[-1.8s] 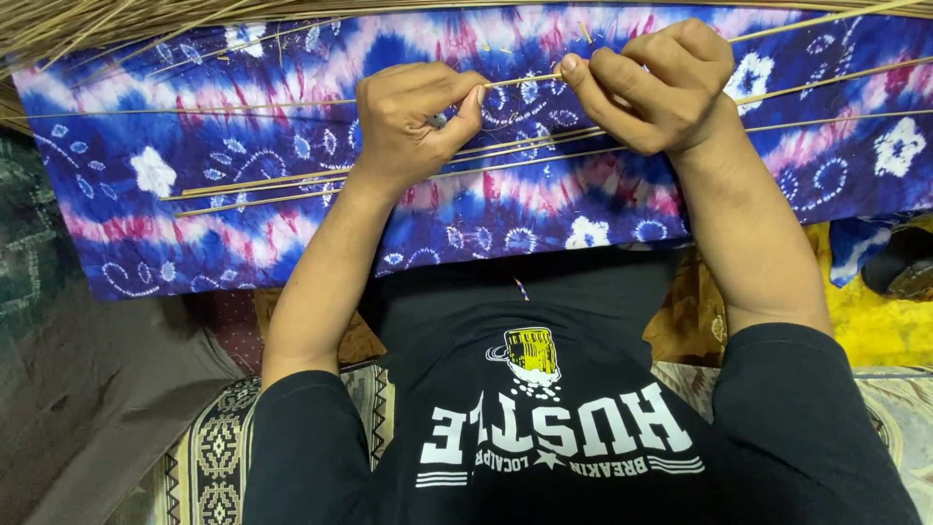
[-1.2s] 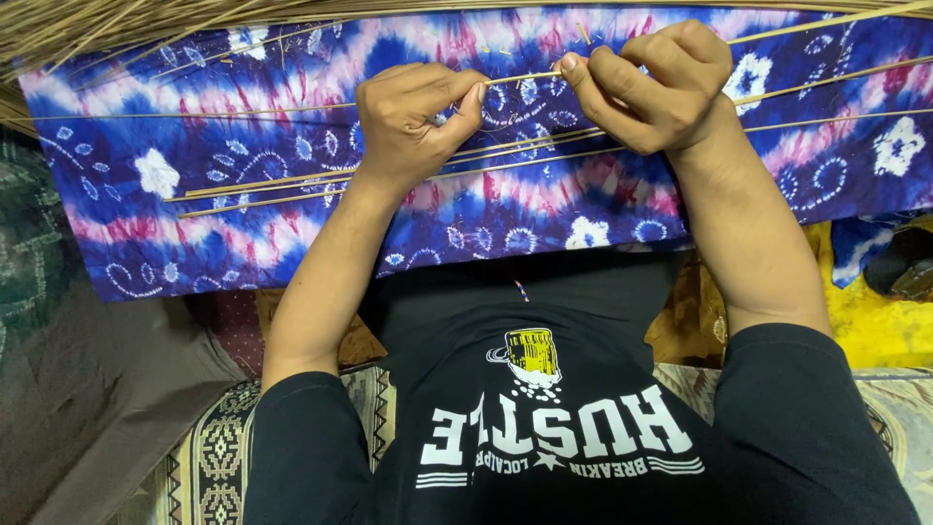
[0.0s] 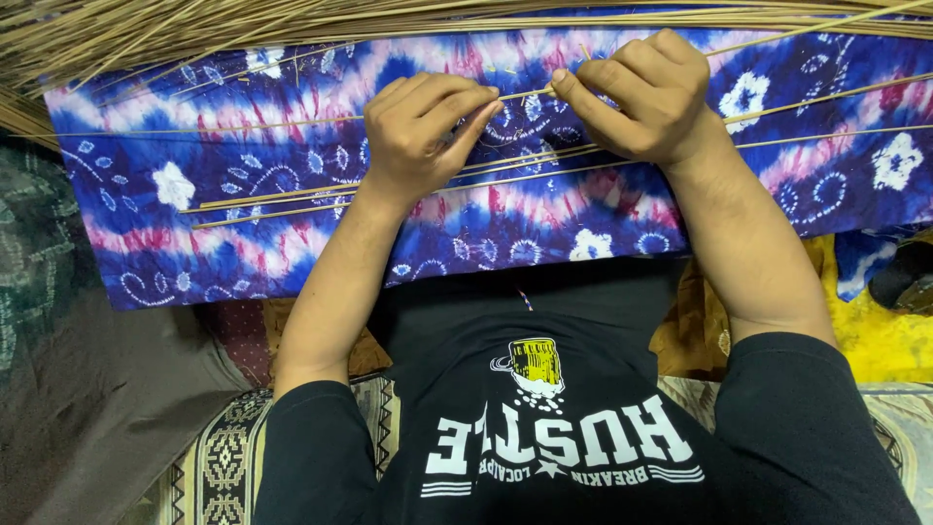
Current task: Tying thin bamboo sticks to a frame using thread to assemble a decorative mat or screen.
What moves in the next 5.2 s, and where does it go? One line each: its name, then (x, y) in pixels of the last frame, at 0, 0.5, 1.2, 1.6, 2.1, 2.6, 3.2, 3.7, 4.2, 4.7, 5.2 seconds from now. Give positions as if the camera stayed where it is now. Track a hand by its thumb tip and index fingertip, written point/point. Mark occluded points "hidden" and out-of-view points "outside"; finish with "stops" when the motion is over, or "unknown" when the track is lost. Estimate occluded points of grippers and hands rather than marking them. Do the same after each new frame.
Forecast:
thin bamboo stick: (499, 98) (486, 101) (464, 86) (448, 64) (445, 74) (440, 67) (440, 98) (464, 112) (467, 87) (465, 96) (466, 83)
left hand: (502, 99)/(494, 98) (484, 100)/(487, 102) (452, 87)/(448, 89) (365, 78)/(376, 83) (322, 102)/(338, 114) (329, 99)/(327, 105) (435, 101)/(424, 95) (471, 114)/(454, 107) (377, 104)/(369, 124) (365, 105)/(353, 140) (370, 93)/(366, 132)
right hand: (551, 75)/(559, 79) (563, 80)/(554, 77) (586, 62)/(583, 54) (664, 16)/outside outside outside (687, 4)/outside (580, 70)/(581, 63) (687, 22)/outside (705, 33)/(692, 8) (700, 42)/(693, 17)

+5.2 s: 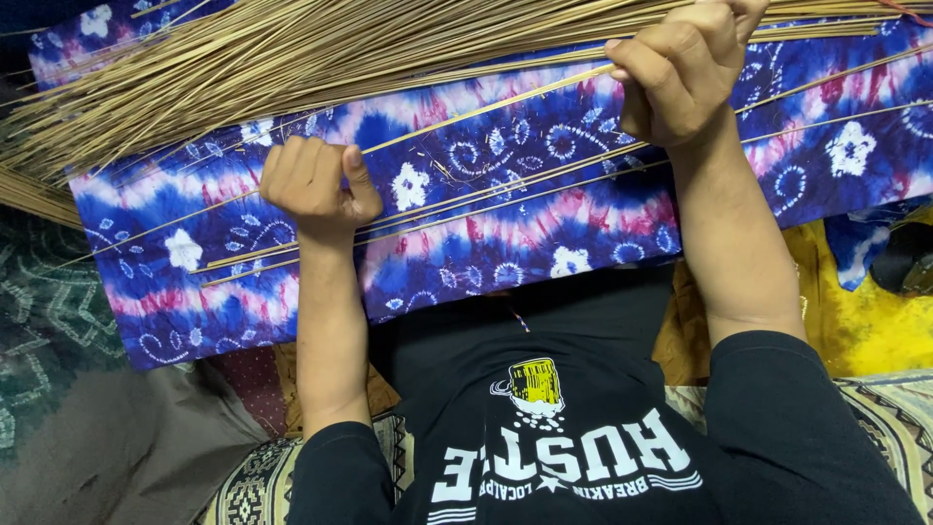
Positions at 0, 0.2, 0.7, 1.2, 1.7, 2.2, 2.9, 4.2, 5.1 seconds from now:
left hand: (344, 149)/(348, 182) (424, 154)/(408, 144) (513, 114)/(513, 103) (511, 106)/(511, 126) (527, 113)/(514, 115) (498, 111)/(498, 119) (505, 106)/(514, 116) (542, 107)/(526, 112) (526, 106)/(514, 94)
right hand: (625, 70)/(618, 50) (582, 79)/(575, 77) (558, 88)/(543, 88) (554, 86)/(543, 89) (553, 83)/(545, 90) (563, 76)/(551, 82) (564, 78)/(549, 85) (569, 79)/(551, 86) (575, 77)/(564, 73)

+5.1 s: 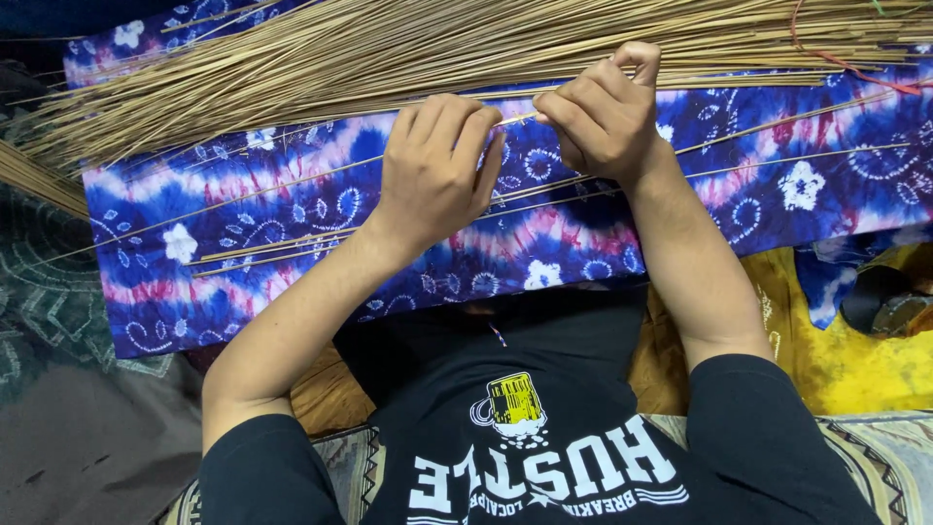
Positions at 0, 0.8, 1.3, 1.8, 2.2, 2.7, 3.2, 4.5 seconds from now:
thin bamboo stick: (430, 144) (424, 151) (423, 153) (410, 160) (407, 164) (394, 165) stops
left hand: (503, 127)/(493, 116) (483, 127)/(507, 129) (475, 134)/(501, 134) (494, 142)/(489, 136) (487, 149)/(484, 145) (490, 151)/(485, 147) (484, 152)/(482, 137) (484, 148)/(481, 154)
right hand: (547, 105)/(540, 103) (545, 115)/(537, 107) (539, 112)/(534, 112) (527, 123)/(522, 121) (529, 126)/(508, 129) (501, 133)/(505, 133) (497, 131)/(501, 133) (505, 132)/(504, 135)

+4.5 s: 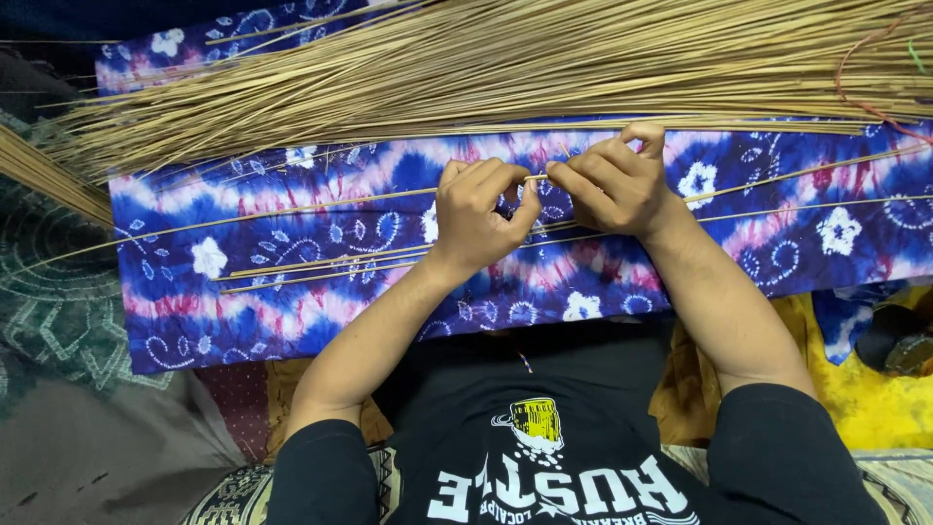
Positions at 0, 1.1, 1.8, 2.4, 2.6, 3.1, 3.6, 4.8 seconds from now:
left hand: (535, 181)/(531, 186) (529, 189)/(520, 194) (531, 190)/(516, 202) (530, 193)/(513, 205) (521, 193)/(514, 202) (536, 182)/(529, 182) (531, 188)/(520, 193) (525, 191)/(520, 193)

